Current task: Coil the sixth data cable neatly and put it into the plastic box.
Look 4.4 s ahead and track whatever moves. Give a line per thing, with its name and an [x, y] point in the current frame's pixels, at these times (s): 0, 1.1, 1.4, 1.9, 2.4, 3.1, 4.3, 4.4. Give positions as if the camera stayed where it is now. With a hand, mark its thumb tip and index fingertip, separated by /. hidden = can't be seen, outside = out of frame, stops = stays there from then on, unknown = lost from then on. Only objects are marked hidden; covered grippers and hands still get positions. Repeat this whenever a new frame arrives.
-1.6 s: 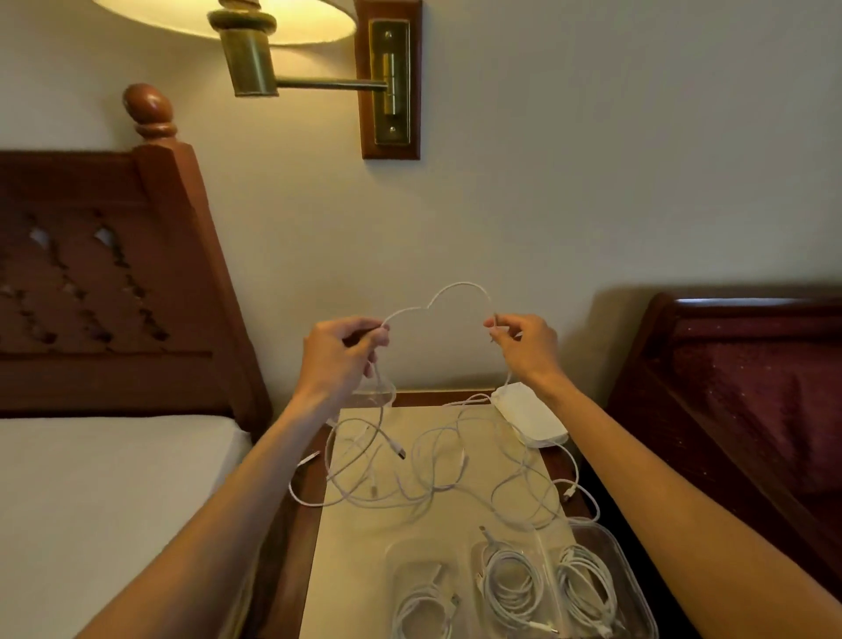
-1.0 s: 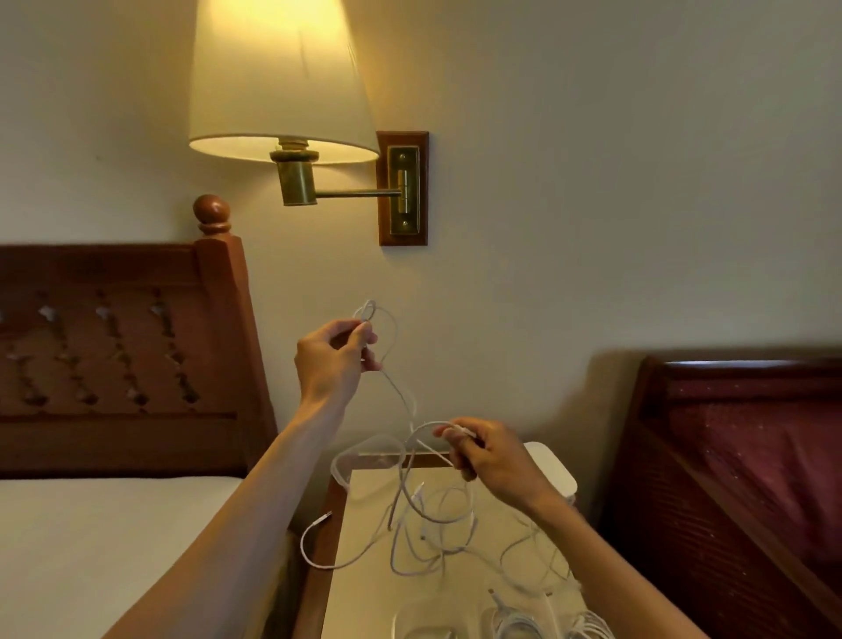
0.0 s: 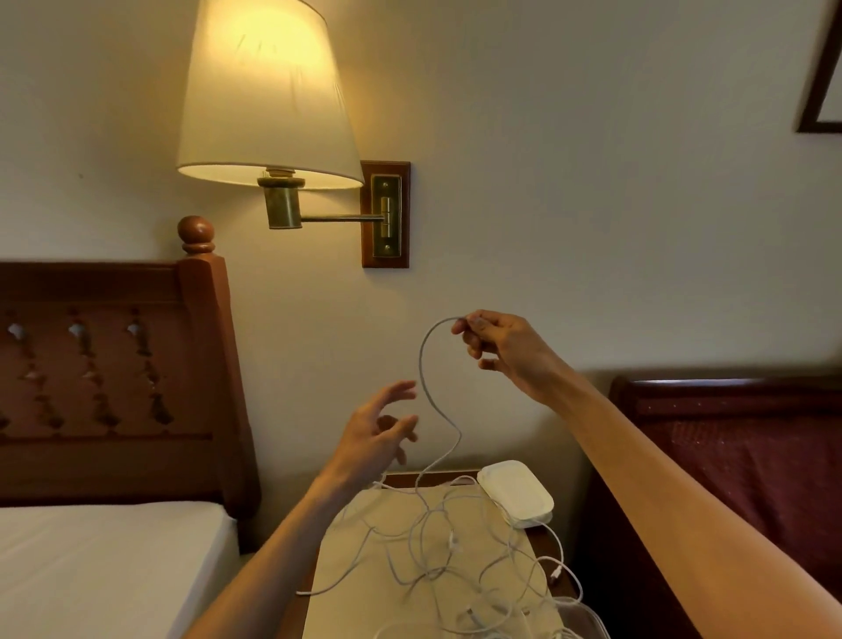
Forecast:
white data cable: [447, 428] [417, 394] [390, 405] [363, 383] [371, 409] [411, 382] [434, 386] [424, 374]
left hand: [414, 412]/[415, 385] [415, 403]/[417, 432] [387, 370]/[400, 390] [272, 279]/[286, 275] [376, 374]/[392, 360] [408, 357]/[421, 363] [436, 390]/[444, 395] [402, 374]/[414, 389]
right hand: [473, 314]/[451, 335] [499, 329]/[496, 337] [524, 358]/[517, 333] [399, 430]/[393, 456] [396, 354]/[397, 382] [435, 344]/[434, 362] [443, 374]/[442, 400] [448, 372]/[444, 402]

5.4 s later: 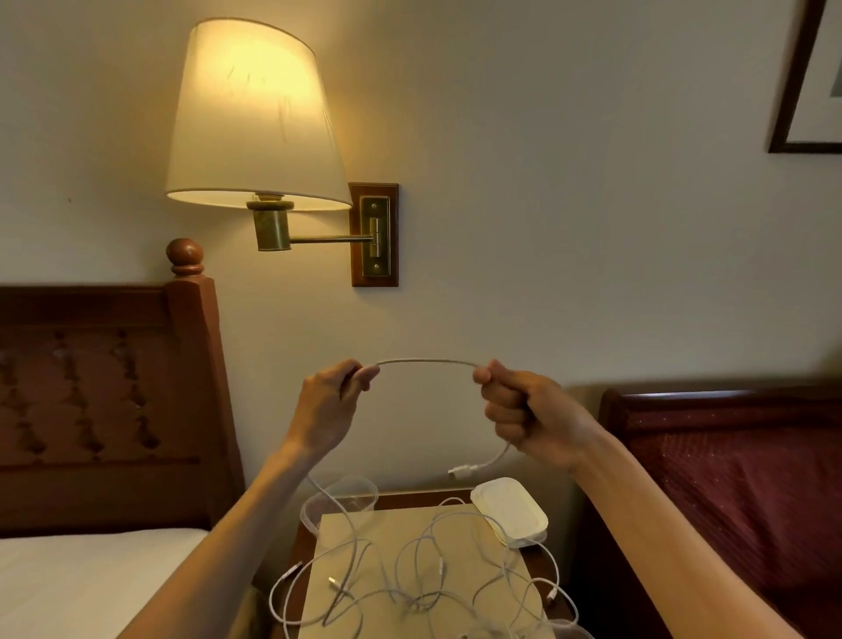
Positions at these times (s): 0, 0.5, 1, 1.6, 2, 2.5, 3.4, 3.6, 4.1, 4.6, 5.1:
white data cable: [414, 361] [476, 432] [445, 392] [439, 394] [496, 357] [463, 382] [432, 394] [435, 390] [502, 348] [455, 403] [438, 401]
left hand: [376, 371]/[373, 391] [451, 471]/[424, 492] [431, 350]/[433, 347] [421, 352]/[435, 377] [371, 417]/[376, 440] [474, 419]/[466, 434] [427, 336]/[437, 372] [424, 339]/[445, 358] [392, 443]/[381, 467] [447, 402]/[448, 411] [421, 360]/[434, 384]
right hand: [489, 361]/[484, 381] [480, 340]/[457, 358] [453, 364]/[439, 396] [464, 351]/[459, 369] [522, 323]/[538, 325] [469, 347]/[451, 378] [458, 347]/[443, 372] [464, 335]/[461, 359] [527, 304]/[531, 316] [446, 361]/[435, 399] [454, 347]/[454, 381]

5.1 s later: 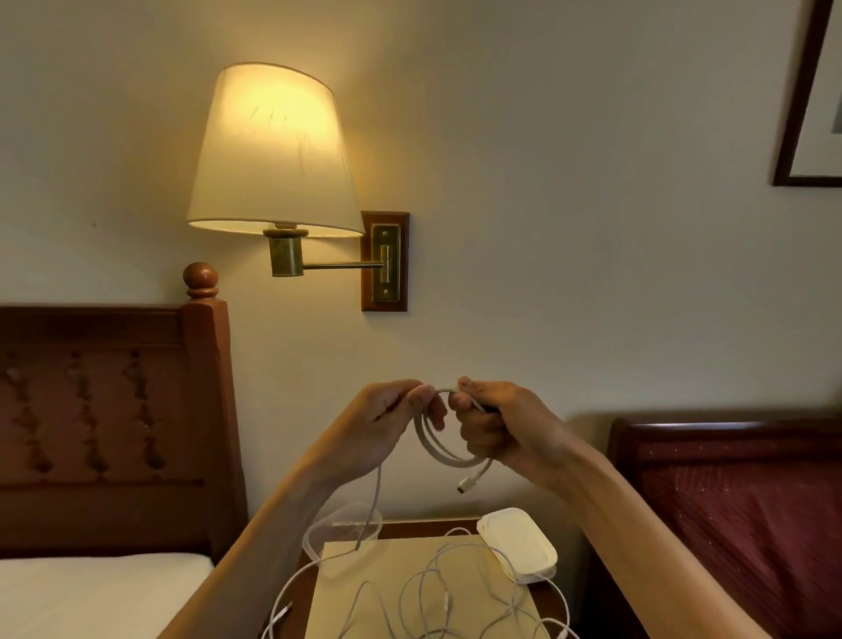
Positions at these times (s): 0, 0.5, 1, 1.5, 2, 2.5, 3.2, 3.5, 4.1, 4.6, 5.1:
white data cable: [447, 432] [431, 421] [516, 344] [503, 395] [467, 428] [439, 421] [492, 382] [471, 419] [491, 441] [475, 418] [467, 431]
left hand: [432, 391]/[444, 415] [420, 371]/[435, 399] [381, 429]/[384, 448] [475, 443]/[443, 473] [454, 380]/[442, 394] [428, 369]/[422, 409] [357, 433]/[362, 452] [460, 437]/[453, 464] [450, 433]/[450, 429] [406, 404]/[412, 380] [433, 428]/[446, 434]
right hand: [464, 378]/[464, 412] [458, 371]/[457, 393] [546, 311]/[558, 321] [501, 349]/[488, 379] [471, 380]/[467, 420] [460, 376]/[465, 401] [518, 335]/[521, 356] [460, 377]/[453, 416] [475, 388]/[487, 423] [491, 373]/[509, 390] [480, 384]/[499, 401]

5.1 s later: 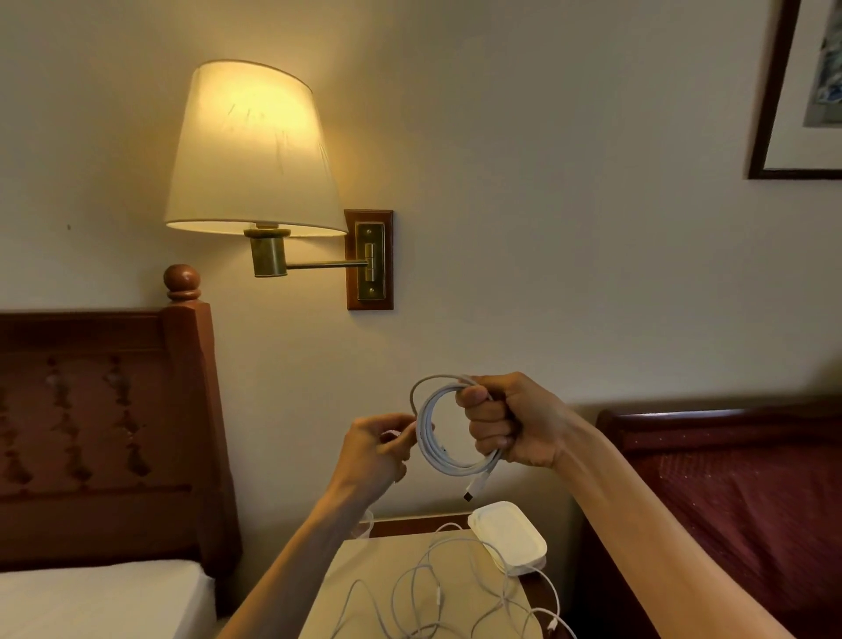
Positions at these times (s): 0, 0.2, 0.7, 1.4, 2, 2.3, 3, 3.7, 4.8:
white data cable: [453, 427] [453, 430] [459, 405] [436, 426] [436, 422] [455, 393] [425, 426] [408, 415] [391, 415]
left hand: [419, 425]/[432, 431] [421, 412]/[445, 430] [406, 432]/[427, 444] [415, 433]/[430, 428] [419, 416]/[441, 420] [427, 445]/[402, 386] [426, 395]/[415, 423] [380, 368]/[380, 408] [359, 371]/[362, 405]
right hand: [464, 380]/[482, 396] [464, 384]/[477, 405] [479, 361]/[482, 384] [456, 380]/[470, 400] [459, 375]/[463, 400] [477, 354]/[485, 376] [442, 374]/[447, 405] [444, 419]/[432, 418] [413, 452]/[419, 387]

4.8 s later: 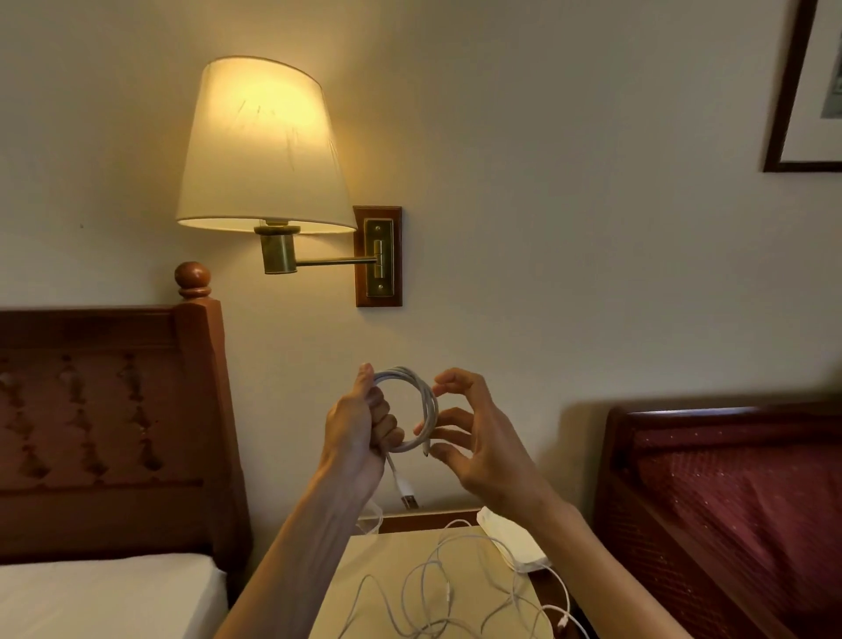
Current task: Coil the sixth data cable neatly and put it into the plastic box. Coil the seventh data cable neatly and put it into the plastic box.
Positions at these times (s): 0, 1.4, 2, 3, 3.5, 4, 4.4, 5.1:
white data cable: [404, 411] outside outside outside outside stops
clear plastic box: [364, 520] [364, 520] [364, 520] [364, 520] [364, 520] [343, 515] [332, 512] outside
left hand: [371, 368]/[375, 401] outside outside outside [325, 570]/[332, 572] [311, 533]/[299, 526] [303, 547]/[297, 552] outside
right hand: [426, 448]/[431, 384] outside outside outside [371, 614]/[358, 604] [348, 556]/[351, 535] [351, 543]/[350, 540] outside

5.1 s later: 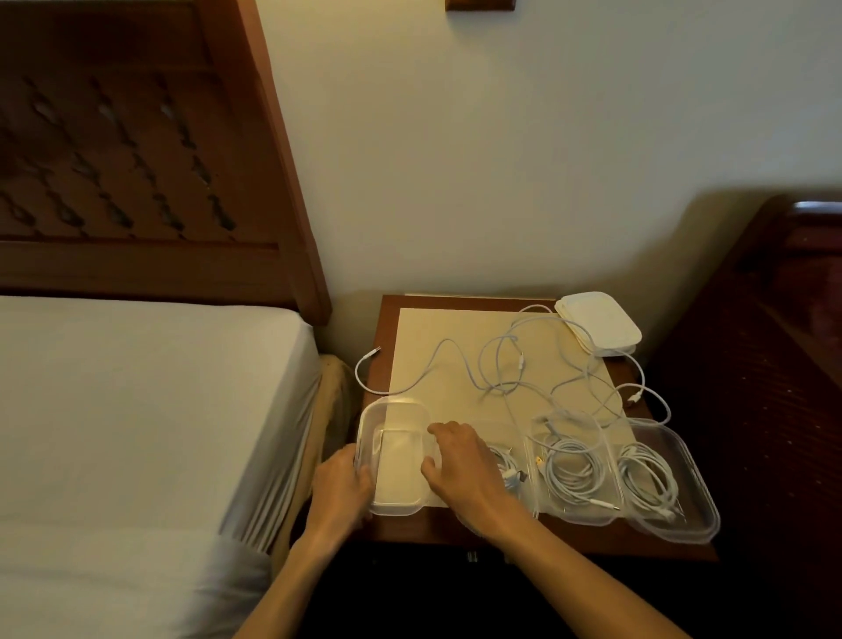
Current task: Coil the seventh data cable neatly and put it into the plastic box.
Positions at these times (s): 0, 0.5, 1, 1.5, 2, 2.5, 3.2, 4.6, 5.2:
white data cable: [572, 369] [572, 369] [528, 338] [526, 288] [528, 376] [528, 367] [534, 169] [690, 79] [662, 95]
clear plastic box: [393, 455] [397, 465] [422, 436] [422, 436] [422, 436] [422, 436] [422, 436] hidden hidden
left hand: [366, 462]/[374, 464] [387, 423]/[365, 414] [476, 361]/[481, 346] [497, 300]/[498, 307] [495, 336]/[504, 338] [510, 353]/[510, 369] [513, 147]/[522, 162] [739, 10]/[713, 61] outside
right hand: [428, 450]/[429, 423] [488, 369]/[485, 362] [556, 326]/[549, 328] [565, 272]/[557, 266] [513, 408]/[521, 411] [546, 339]/[545, 344] [588, 166]/[579, 205] outside/[677, 49] outside/[749, 7]

